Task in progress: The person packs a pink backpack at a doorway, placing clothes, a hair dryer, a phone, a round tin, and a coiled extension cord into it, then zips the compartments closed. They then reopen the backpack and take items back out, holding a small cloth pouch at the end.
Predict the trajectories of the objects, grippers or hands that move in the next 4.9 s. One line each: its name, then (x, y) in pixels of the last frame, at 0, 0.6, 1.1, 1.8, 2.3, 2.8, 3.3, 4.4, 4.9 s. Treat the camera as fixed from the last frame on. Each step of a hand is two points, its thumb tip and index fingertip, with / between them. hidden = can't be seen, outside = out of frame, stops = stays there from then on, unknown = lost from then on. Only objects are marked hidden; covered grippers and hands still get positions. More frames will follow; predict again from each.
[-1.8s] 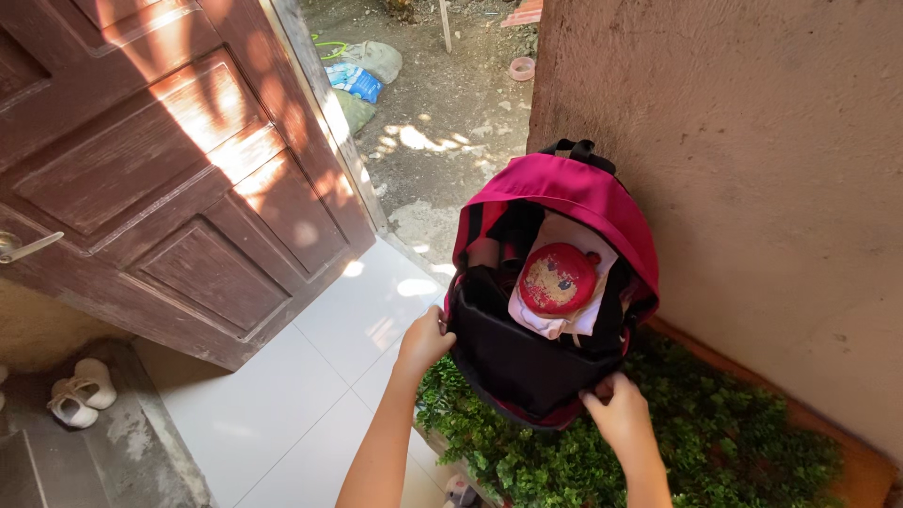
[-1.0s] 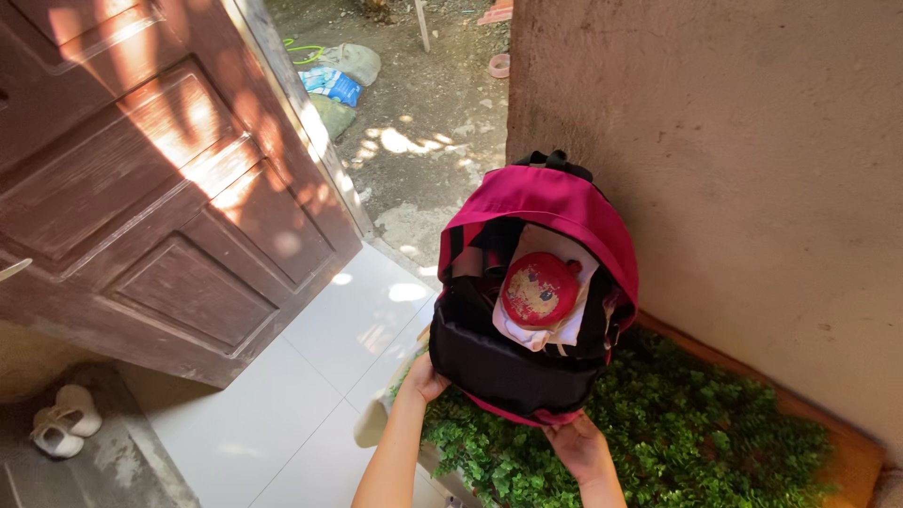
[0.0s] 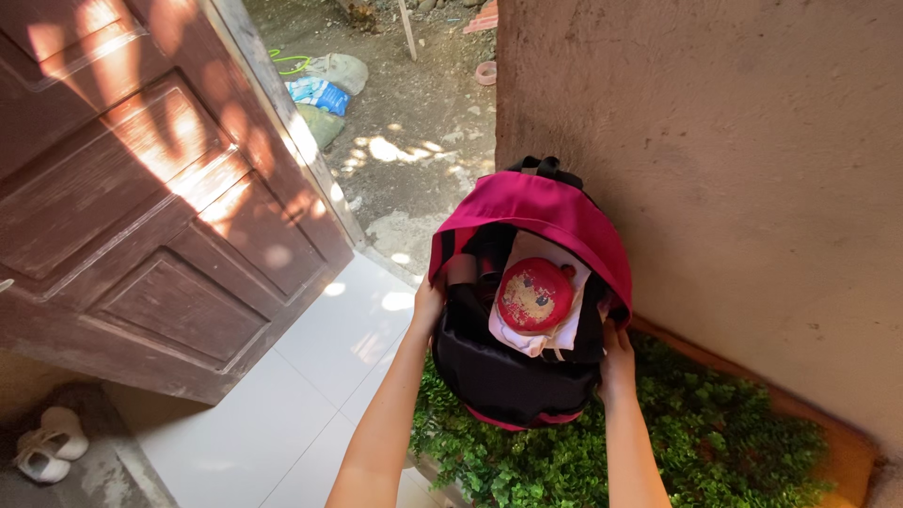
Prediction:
pink and black backpack: (528, 296) (521, 288) (510, 286) (518, 291) stops
round red cartoon pouch: (535, 295) (535, 295) (535, 295) (528, 281) (528, 297) (752, 358) (777, 440) (789, 447) (789, 447)
folded pale pink cloth: (545, 260) (545, 260) (545, 260) (545, 260) (545, 260) (545, 260) (545, 260) (545, 260) (529, 276)
left hand: (443, 267)/(450, 270) (433, 286)/(438, 284) (430, 291)/(430, 283) (507, 300)/(490, 270) (527, 309)/(499, 266) (643, 392)/(640, 362) (620, 481)/(635, 430) (594, 376)/(603, 370) (506, 299)/(515, 272)
right hand: (610, 321)/(604, 312) (604, 296)/(591, 293) (590, 271)/(581, 269) (541, 288)/(565, 261) (547, 311)/(553, 296) (768, 357)/(793, 354) (798, 426)/(818, 423) (615, 322)/(618, 308) (558, 313)/(565, 300)

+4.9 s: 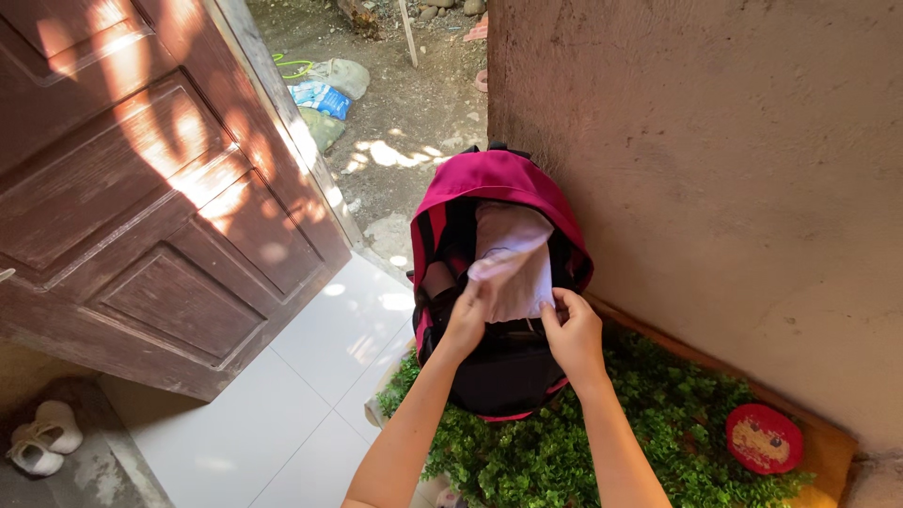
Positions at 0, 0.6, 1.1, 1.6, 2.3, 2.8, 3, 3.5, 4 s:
folded pale pink cloth: (512, 264) (517, 261) (507, 299) (642, 382) (712, 410) (701, 402) (703, 400) (710, 405) (710, 405)
left hand: (493, 289)/(502, 263) (499, 313)/(510, 264) (478, 283)/(497, 274) (608, 342)/(612, 318) (672, 420)/(664, 365) (667, 482)/(689, 447) (659, 474)/(687, 444) (657, 417)/(676, 387) (519, 297)/(513, 268)
right hand: (543, 303)/(550, 291) (523, 286)/(541, 275) (531, 309)/(525, 292) (657, 343)/(673, 317) (736, 386)/(761, 369) (726, 382)/(727, 372) (730, 378)/(726, 369) (687, 333)/(700, 326) (549, 334)/(535, 282)

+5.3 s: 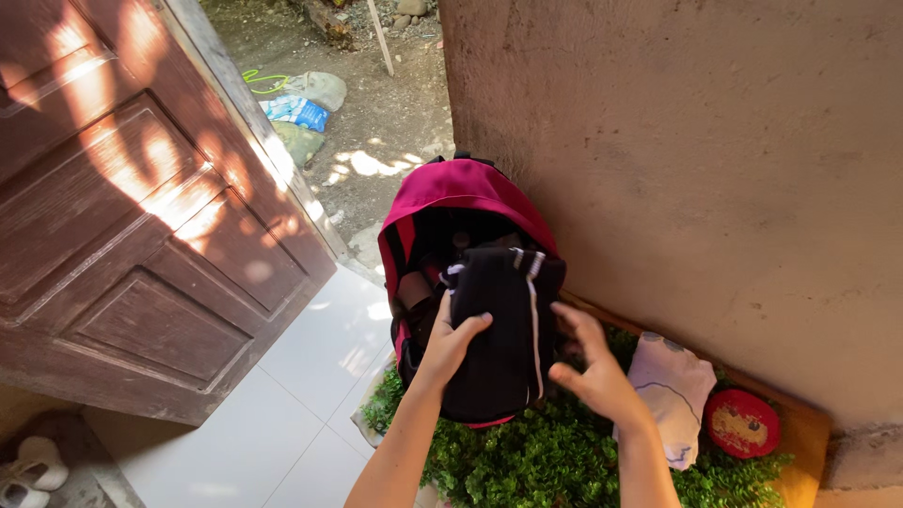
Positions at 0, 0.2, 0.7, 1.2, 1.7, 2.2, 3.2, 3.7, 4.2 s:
black garment with white stripes: (501, 329) (549, 378) (619, 386) (620, 377) (599, 359) (599, 357) (609, 355) stops
small blue patterned cloth: hidden (502, 275) (502, 275) (502, 275) (502, 275) (502, 275) (498, 270) (507, 273) (505, 303)
left hand: (486, 318)/(478, 283) (520, 355)/(526, 315) (600, 361)/(599, 329) (600, 376)/(578, 326) (599, 446)/(625, 403) (581, 433)/(608, 416) (489, 334)/(482, 333) (477, 302)/(485, 295) (486, 299)/(492, 282)
right hand: (549, 369)/(557, 305) (670, 340)/(639, 275) (701, 379)/(666, 349) (638, 365)/(637, 365) (620, 336)/(625, 351) (582, 354)/(607, 325) (492, 312)/(490, 282) (525, 281)/(523, 264) (525, 300)/(532, 279)

